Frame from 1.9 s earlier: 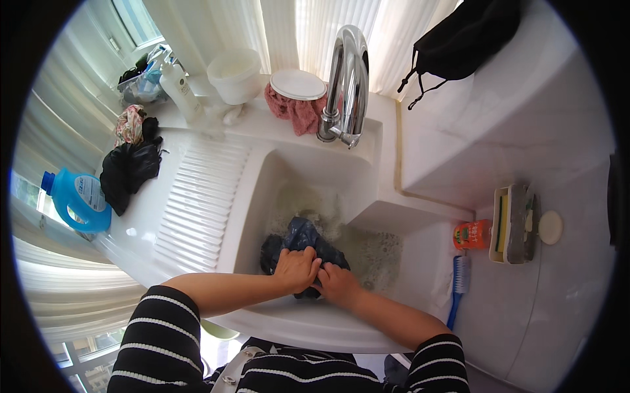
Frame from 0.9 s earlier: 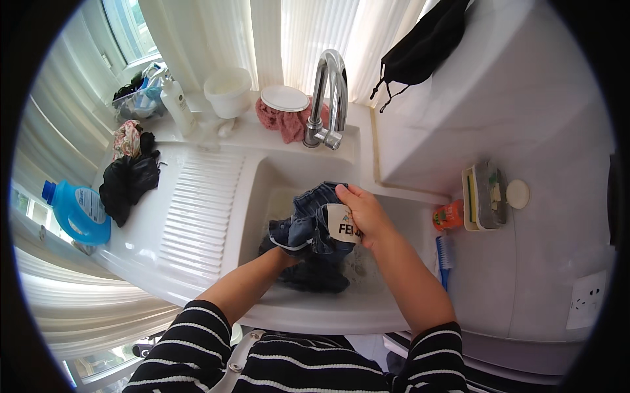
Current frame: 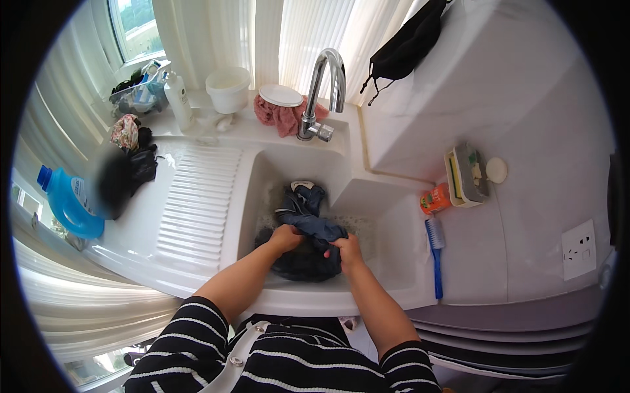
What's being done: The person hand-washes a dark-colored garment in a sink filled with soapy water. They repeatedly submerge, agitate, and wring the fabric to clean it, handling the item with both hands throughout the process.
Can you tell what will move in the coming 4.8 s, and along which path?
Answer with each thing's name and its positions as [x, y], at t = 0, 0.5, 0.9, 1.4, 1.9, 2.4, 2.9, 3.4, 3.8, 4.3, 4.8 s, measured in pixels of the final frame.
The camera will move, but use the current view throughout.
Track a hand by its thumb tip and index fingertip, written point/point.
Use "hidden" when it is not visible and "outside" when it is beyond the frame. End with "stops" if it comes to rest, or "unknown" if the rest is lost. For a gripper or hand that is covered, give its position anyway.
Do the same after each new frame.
dark blue denim garment: [307, 238] [312, 231] [301, 249] [306, 240] [299, 241] [298, 237] [290, 248] [300, 251] [296, 252] [294, 255] [293, 248]
left hand: [300, 237]/[300, 235] [285, 199]/[303, 201] [297, 228]/[304, 205] [294, 193]/[296, 207] [296, 201]/[281, 187] [282, 186]/[284, 192] [278, 199]/[283, 210] [301, 211]/[305, 219] [294, 204]/[298, 213] [286, 213]/[294, 220] [290, 201]/[282, 193]
right hand: [332, 240]/[327, 236] [358, 205]/[342, 206] [312, 249]/[314, 247] [338, 209]/[338, 211] [307, 208]/[317, 198] [305, 196]/[309, 198] [283, 219]/[290, 223] [309, 209]/[313, 213] [298, 214]/[304, 220] [295, 213]/[300, 220] [298, 213]/[301, 201]

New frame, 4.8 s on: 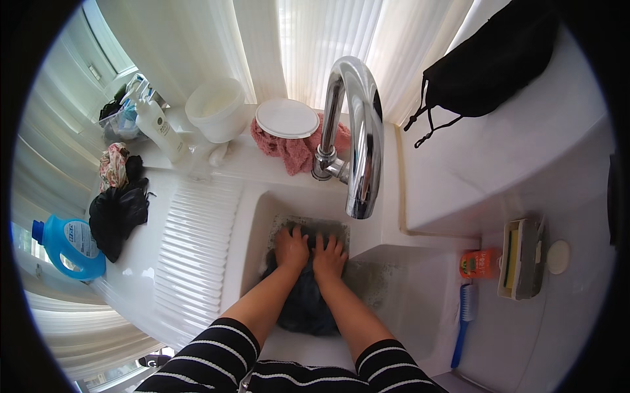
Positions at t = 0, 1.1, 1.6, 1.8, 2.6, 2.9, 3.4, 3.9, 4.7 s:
dark blue denim garment: [306, 290] [304, 309] [311, 314] [302, 325] [306, 323] [304, 325] [309, 282] [302, 282] [301, 315]
left hand: [305, 237]/[297, 226] [295, 255]/[304, 262] [318, 274]/[320, 278] [310, 273]/[314, 280] [317, 274]/[320, 279] [304, 268]/[311, 277] [297, 225]/[283, 212] [295, 232]/[283, 220] [296, 267]/[299, 268]
right hand: [315, 248]/[320, 235] [306, 276]/[312, 281] [330, 260]/[333, 270] [307, 280]/[314, 290] [314, 277]/[317, 284] [302, 287]/[311, 297] [321, 239]/[331, 227] [311, 250]/[329, 235] [285, 294]/[297, 288]

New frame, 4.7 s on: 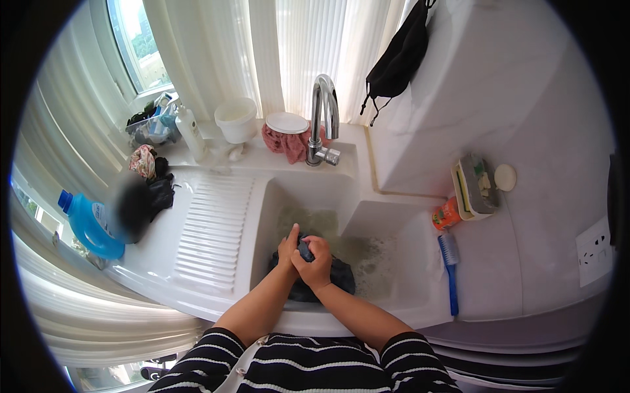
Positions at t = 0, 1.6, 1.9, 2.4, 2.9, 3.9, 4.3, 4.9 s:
dark blue denim garment: [309, 275] [315, 253] [310, 260] [310, 256] [308, 269] [318, 273] [318, 275] [312, 276]
left hand: [303, 233]/[305, 237] [302, 200]/[293, 206] [305, 231]/[299, 213] [298, 226]/[300, 217] [292, 217]/[301, 224] [319, 241]/[325, 246] [319, 241]/[326, 244] [308, 238]/[318, 246]
right hand: [295, 252]/[305, 248] [335, 218]/[344, 221] [315, 241]/[319, 226] [324, 249]/[331, 230] [304, 246]/[312, 251] [333, 235]/[329, 243] [330, 237]/[328, 244] [313, 242]/[317, 248]

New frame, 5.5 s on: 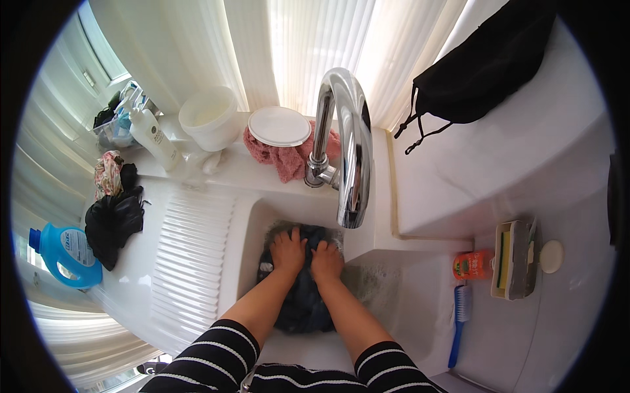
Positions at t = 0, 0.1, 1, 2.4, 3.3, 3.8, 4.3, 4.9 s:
dark blue denim garment: [304, 285] [303, 283] [308, 314] [318, 308] [329, 310] [321, 308] [334, 328] [326, 317]
left hand: [305, 242]/[294, 231] [304, 239]/[295, 230] [283, 264]/[298, 274] [310, 285]/[307, 289] [303, 294]/[284, 283] [316, 290]/[314, 272] [305, 323]/[297, 310] [301, 297]/[303, 292]
right hand: [311, 252]/[322, 248] [311, 245]/[321, 243] [287, 291]/[294, 288] [363, 261]/[369, 271] [373, 291]/[392, 299] [335, 283]/[341, 272] [392, 321]/[385, 319] [359, 312]/[374, 301]

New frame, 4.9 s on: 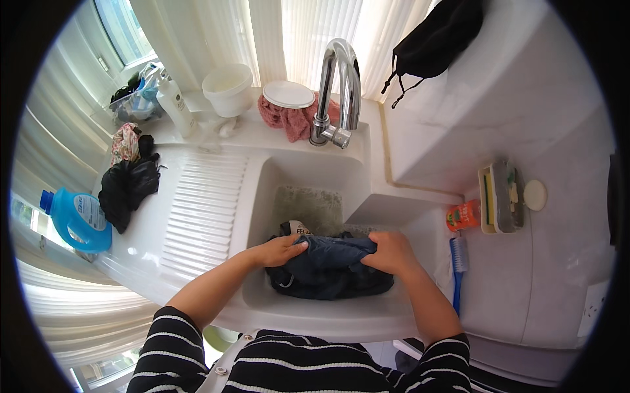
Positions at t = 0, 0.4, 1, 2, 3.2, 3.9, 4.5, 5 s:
dark blue denim garment: [331, 265] [325, 244] [313, 259] [326, 264] [334, 262] [316, 260] [315, 258] [328, 266]
left hand: [308, 243]/[308, 244] [304, 199]/[293, 193] [302, 221]/[300, 200] [309, 221]/[316, 229] [294, 222]/[298, 231] [303, 219]/[297, 197] [289, 232]/[298, 219] [296, 218]/[304, 223]
right hand: [362, 258]/[375, 249] [363, 231]/[377, 220] [307, 225]/[307, 203] [317, 231]/[321, 231] [294, 250]/[298, 247] [312, 227]/[310, 207] [325, 234]/[328, 231] [304, 241]/[304, 242]

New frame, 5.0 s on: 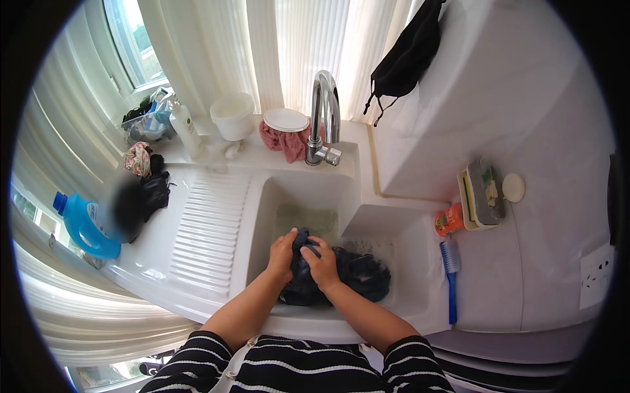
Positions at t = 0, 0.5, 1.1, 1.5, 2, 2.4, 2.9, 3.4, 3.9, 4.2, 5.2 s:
dark blue denim garment: [325, 273] [329, 273] [316, 271] [305, 262] [308, 263] [307, 267] [306, 272] stops
left hand: [294, 230]/[301, 235] [297, 237]/[304, 244] [309, 258]/[313, 251] [286, 222]/[288, 218] [294, 236]/[295, 214] [300, 236]/[294, 218] [286, 217]/[295, 225] [283, 217]/[290, 230] [300, 231]/[310, 234] [293, 222]/[300, 234] [295, 214]/[283, 214]
right hand: [302, 250]/[302, 252] [299, 242]/[303, 244] [311, 240]/[317, 224] [326, 250]/[330, 243] [311, 235]/[313, 219] [304, 245]/[304, 224] [308, 244]/[307, 230] [288, 243]/[303, 231] [311, 232]/[317, 240] [301, 229]/[308, 236] [302, 232]/[308, 223]

